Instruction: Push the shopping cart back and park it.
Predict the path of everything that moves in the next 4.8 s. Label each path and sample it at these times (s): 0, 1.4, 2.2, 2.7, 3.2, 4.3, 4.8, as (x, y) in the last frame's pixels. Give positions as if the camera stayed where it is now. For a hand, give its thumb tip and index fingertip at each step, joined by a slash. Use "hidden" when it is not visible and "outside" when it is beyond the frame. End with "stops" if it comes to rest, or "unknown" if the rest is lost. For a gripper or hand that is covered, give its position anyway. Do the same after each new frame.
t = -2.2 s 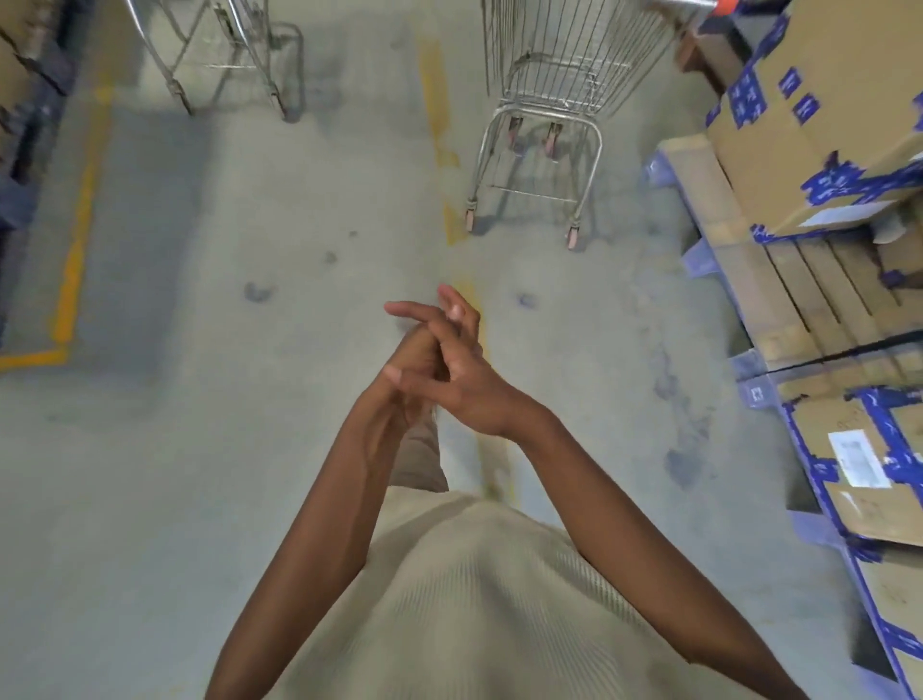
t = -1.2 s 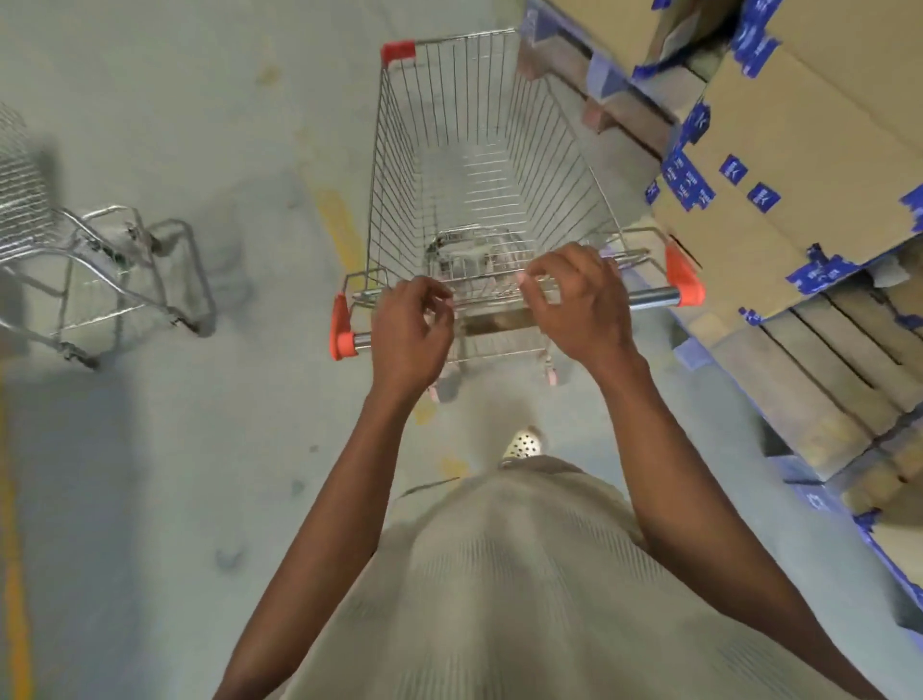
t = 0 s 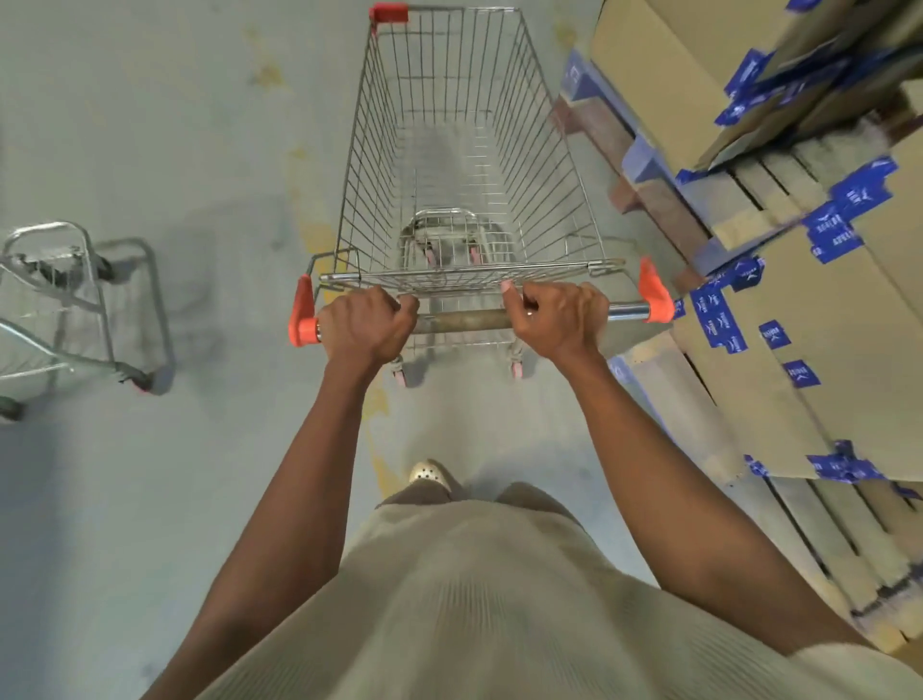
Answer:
wire shopping cart with one red front corner: (459, 202) (234, 101) (114, 145) (89, 199) (116, 285) (155, 457) (91, 562)
left hand: (402, 295)/(383, 327) (268, 53)/(279, 88) (183, 54)/(207, 79) (196, 51)/(229, 83) (244, 85)/(284, 126) (291, 282)/(329, 289) (242, 430)/(286, 444)
right hand: (511, 281)/(539, 318) outside/(361, 10) outside outside (181, 7)/(211, 27) (158, 177)/(188, 160) (120, 310)/(147, 275)

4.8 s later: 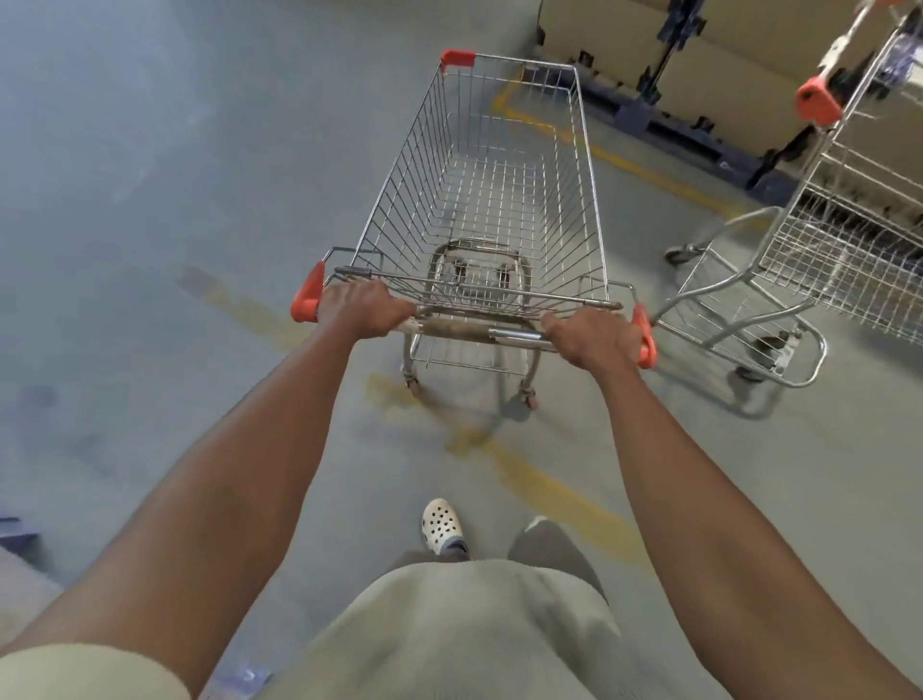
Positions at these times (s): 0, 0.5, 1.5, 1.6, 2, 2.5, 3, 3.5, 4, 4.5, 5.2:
wire shopping cart with one red front corner: (486, 217) (443, 110) outside outside outside outside outside outside outside outside outside
left hand: (407, 308)/(376, 324) (364, 195)/(347, 215) outside outside outside outside outside outside outside outside outside
right hand: (552, 311)/(577, 350) (499, 198)/(519, 226) outside outside outside outside outside outside outside outside outside

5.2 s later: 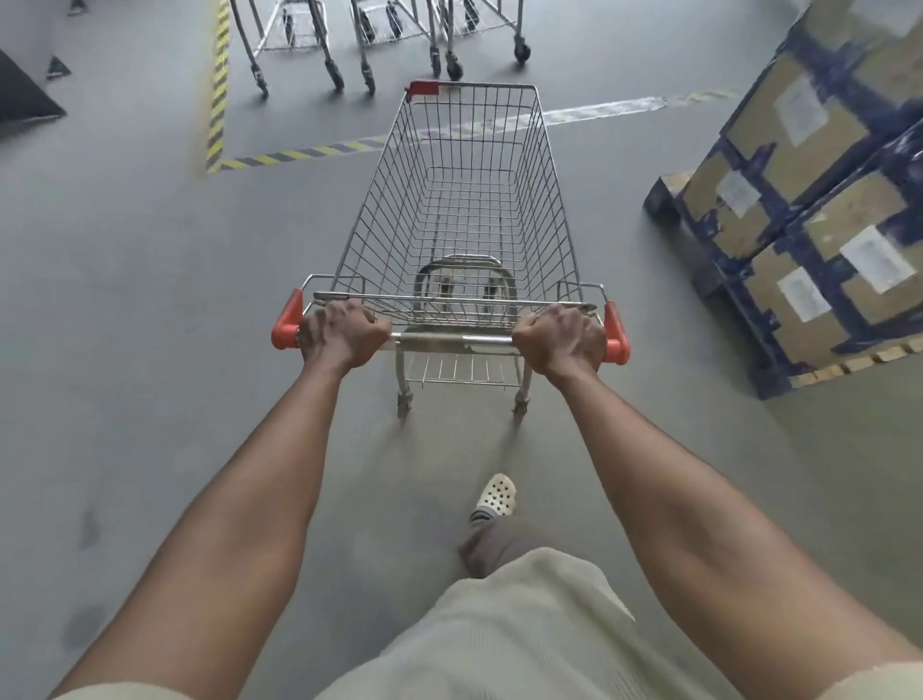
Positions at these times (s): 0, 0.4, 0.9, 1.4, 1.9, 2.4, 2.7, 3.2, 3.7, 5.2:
wire shopping cart with one red front corner: (466, 231) (482, 124) (495, 18) outside outside outside outside outside outside outside
left hand: (379, 322)/(361, 344) (416, 182)/(399, 203) (433, 41)/(419, 58) outside outside outside outside outside outside outside
right hand: (535, 319)/(545, 347) (550, 178)/(555, 200) (543, 46)/(544, 66) outside outside outside outside outside outside outside

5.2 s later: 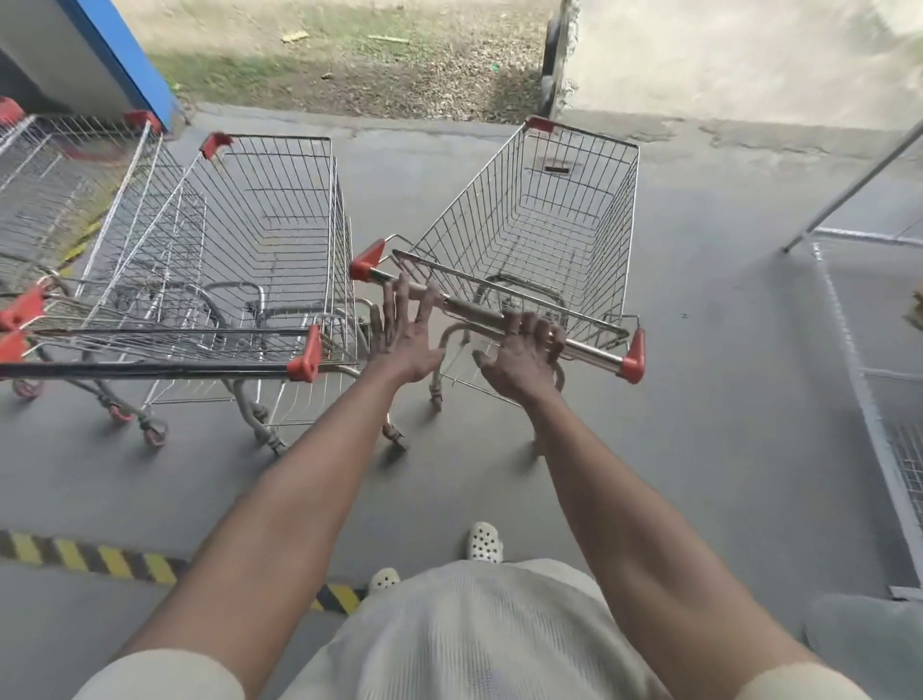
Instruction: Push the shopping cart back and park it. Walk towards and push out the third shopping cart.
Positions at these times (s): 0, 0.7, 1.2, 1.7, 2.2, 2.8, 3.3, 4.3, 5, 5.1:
left hand: (443, 353)/(429, 282) (482, 362)/(475, 294) (361, 527)/(335, 516) outside outside unknown
right hand: (479, 350)/(507, 314) (485, 379)/(494, 324) (359, 513)/(360, 484) outside outside unknown

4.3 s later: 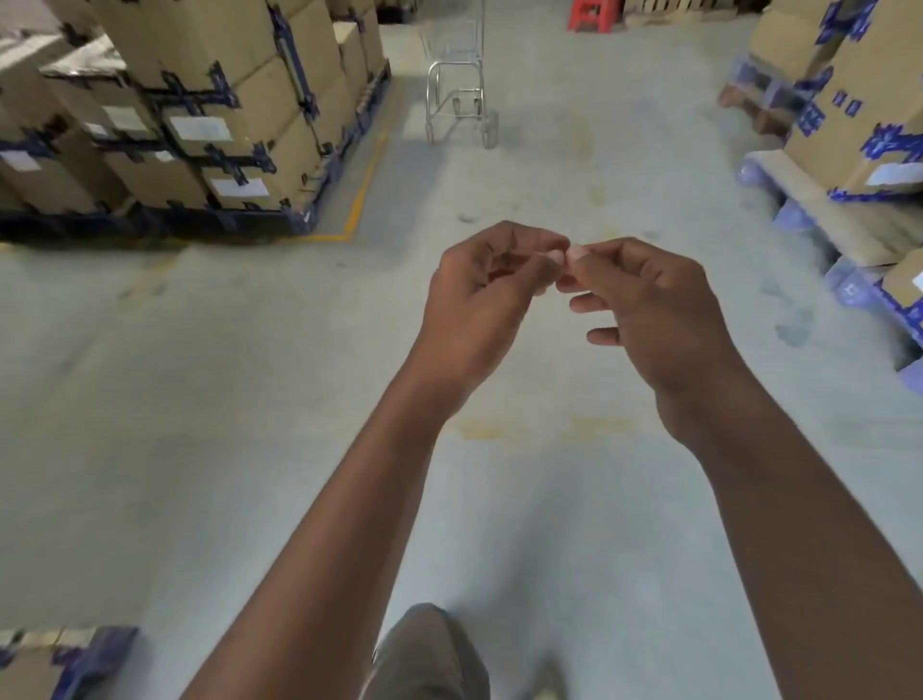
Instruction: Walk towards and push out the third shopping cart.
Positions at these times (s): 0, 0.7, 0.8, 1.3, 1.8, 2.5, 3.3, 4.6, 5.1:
wire shopping cart with two red front corners: (456, 51) (456, 51) (456, 51) (456, 51) (456, 51) (456, 51) (456, 51) outside outside
left hand: (550, 258)/(561, 252) (499, 56)/(503, 55) (498, 53)/(502, 54) (480, 21)/(483, 23) (441, 0)/(444, 3) outside outside outside outside
right hand: (576, 250)/(560, 268) (514, 47)/(508, 56) (515, 41)/(509, 49) (497, 6)/(493, 15) outside outside outside outside outside

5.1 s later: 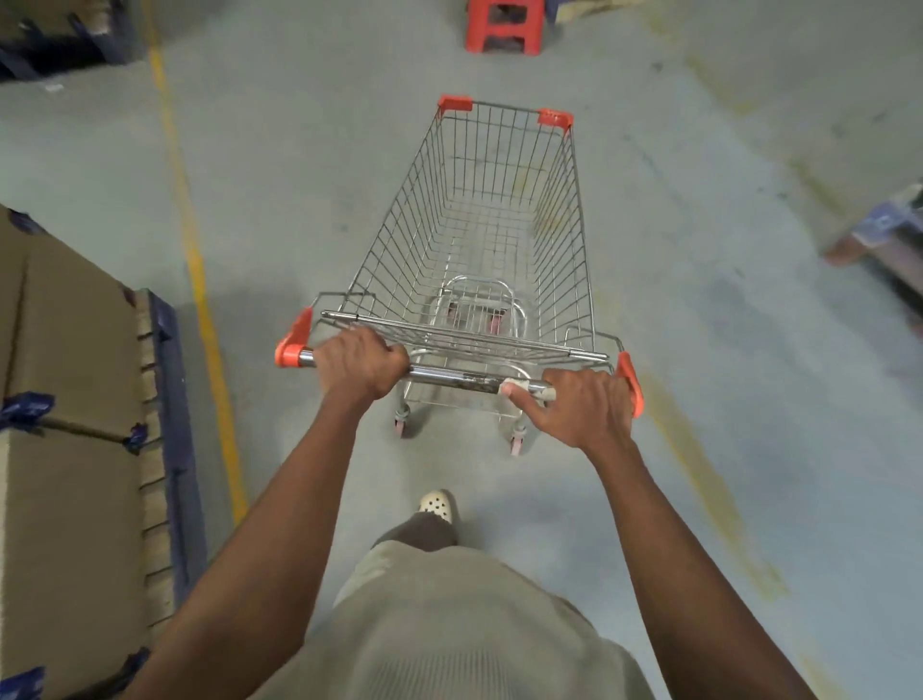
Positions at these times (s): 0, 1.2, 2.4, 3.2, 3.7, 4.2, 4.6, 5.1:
wire shopping cart with two red front corners: (486, 253) (561, 12) outside outside outside outside outside outside
left hand: (391, 347)/(369, 360) (471, 58)/(451, 73) outside/(655, 2) outside outside outside outside outside
right hand: (507, 385)/(546, 388) (535, 83)/(557, 119) (707, 10)/(708, 54) (851, 6)/(842, 48) outside/(922, 72) outside outside outside

